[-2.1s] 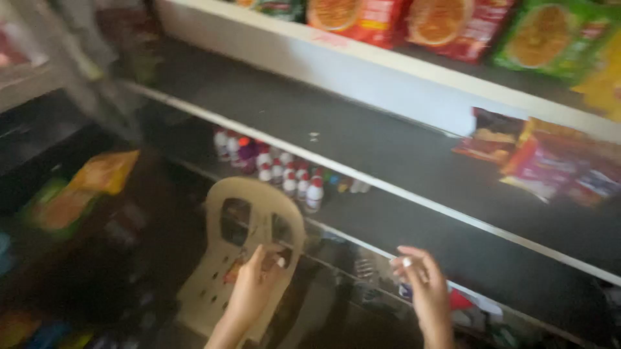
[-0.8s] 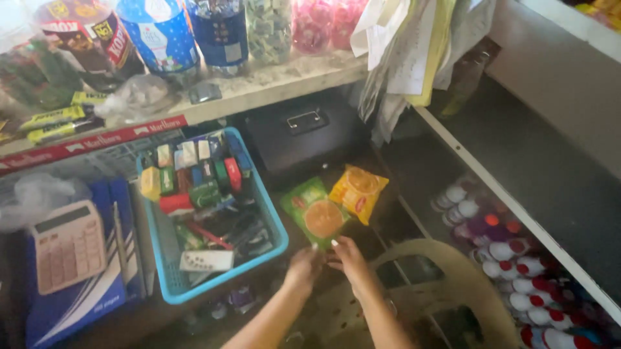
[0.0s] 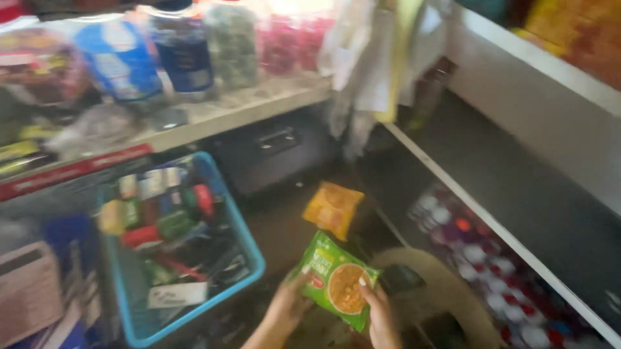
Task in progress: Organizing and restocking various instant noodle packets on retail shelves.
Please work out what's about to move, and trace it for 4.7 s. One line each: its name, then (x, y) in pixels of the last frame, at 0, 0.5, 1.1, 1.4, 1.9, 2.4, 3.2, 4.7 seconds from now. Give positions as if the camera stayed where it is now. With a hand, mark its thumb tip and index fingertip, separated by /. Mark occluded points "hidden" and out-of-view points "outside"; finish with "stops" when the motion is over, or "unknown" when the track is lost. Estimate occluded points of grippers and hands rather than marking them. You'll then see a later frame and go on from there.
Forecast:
green instant noodle packet: (340, 280) outside outside outside hidden hidden hidden hidden
left hand: (308, 272)/(314, 276) outside outside unknown
right hand: (362, 285)/(358, 275) outside unknown

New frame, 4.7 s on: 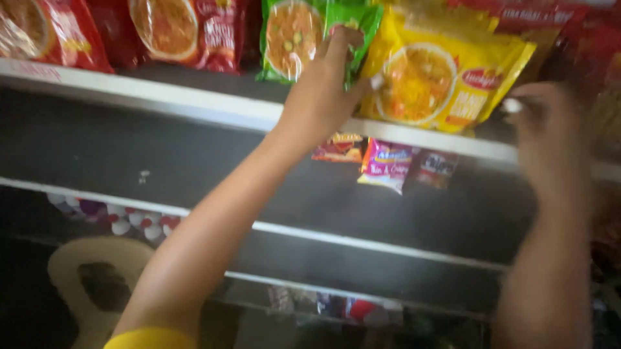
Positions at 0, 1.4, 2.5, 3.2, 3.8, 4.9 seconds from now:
yellow instant noodle packet: (444, 80) hidden (399, 213) (484, 68) (436, 90) (322, 106)
left hand: (372, 83)/(361, 51) outside (372, 235)/(353, 202) (433, 88)/(431, 31) (397, 98)/(363, 43) (237, 249)/(225, 211)
right hand: (515, 111)/(521, 97) (233, 291)/(225, 279) (470, 250)/(457, 209) (524, 99)/(553, 67) (473, 84)/(489, 58) (394, 195)/(389, 184)

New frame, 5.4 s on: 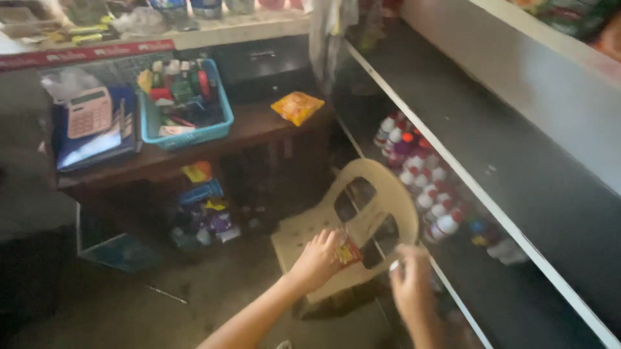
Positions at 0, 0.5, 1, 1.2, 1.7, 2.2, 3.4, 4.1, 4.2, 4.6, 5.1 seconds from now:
yellow instant noodle packet: (297, 107) (297, 107) (291, 101) (300, 115) (306, 121) (369, 172) outside hidden hidden hidden hidden
left hand: (341, 264)/(340, 232) (319, 222)/(308, 197) (275, 96)/(268, 84) (286, 97)/(282, 91) (289, 117)/(287, 103) (344, 147)/(360, 133) outside unknown
right hand: (398, 264)/(402, 246) (349, 240)/(344, 230) (322, 130)/(329, 122) (311, 116)/(317, 116) (297, 120)/(310, 122) (398, 178)/(402, 170) outside unknown

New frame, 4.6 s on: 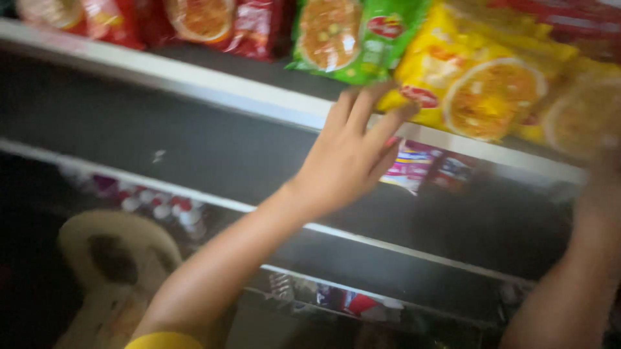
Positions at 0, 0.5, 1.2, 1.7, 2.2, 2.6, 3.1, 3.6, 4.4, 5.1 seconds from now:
stack of yellow noodle packets: hidden hidden hidden hidden hidden hidden hidden (490, 72) (543, 88) (600, 62)
left hand: (392, 148)/(411, 112) (239, 322)/(234, 300) (31, 264)/(7, 242) (93, 75)/(56, 14) (360, 84)/(357, 20) (438, 79)/outside outside (455, 82)/(416, 15) (498, 83)/(494, 14) (532, 54)/outside
right hand: (601, 154)/(599, 140) (302, 245)/(302, 237) (120, 218)/(111, 206) unknown

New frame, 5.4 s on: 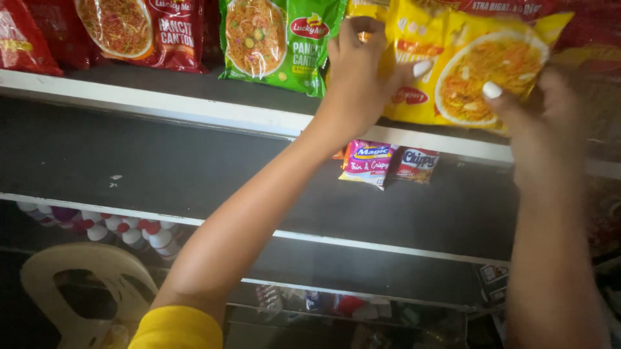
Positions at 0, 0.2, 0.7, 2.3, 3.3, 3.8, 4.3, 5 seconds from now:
stack of yellow noodle packets: (466, 68) (447, 81) (448, 78) (424, 60) (244, 164) outside outside outside
left hand: (419, 68)/(386, 24) (415, 84)/(382, 31) (403, 99)/(382, 33) (398, 88)/(369, 44) (238, 206)/(198, 123) outside outside outside
right hand: (493, 89)/(512, 63) (484, 97)/(498, 83) (469, 98)/(503, 63) unknown

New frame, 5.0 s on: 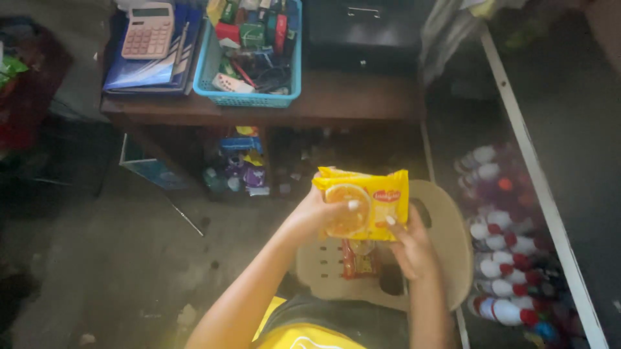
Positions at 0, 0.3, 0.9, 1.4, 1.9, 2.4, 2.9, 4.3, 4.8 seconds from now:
stack of yellow noodle packets: (363, 204) (359, 156) (359, 60) (337, 37) (323, 34) (328, 41) (335, 52) hidden hidden
left hand: (353, 203)/(347, 176) (345, 164)/(338, 143) (347, 88)/(333, 72) (333, 70)/(318, 45) (327, 73)/(305, 48) (319, 84)/(312, 56) (351, 130)/(352, 101) unknown
right hand: (391, 218)/(394, 198) (375, 193)/(377, 174) (378, 90)/(383, 87) (358, 79)/(364, 78) (347, 75)/(350, 74) (351, 79)/(354, 79) (400, 194)/(400, 193) unknown

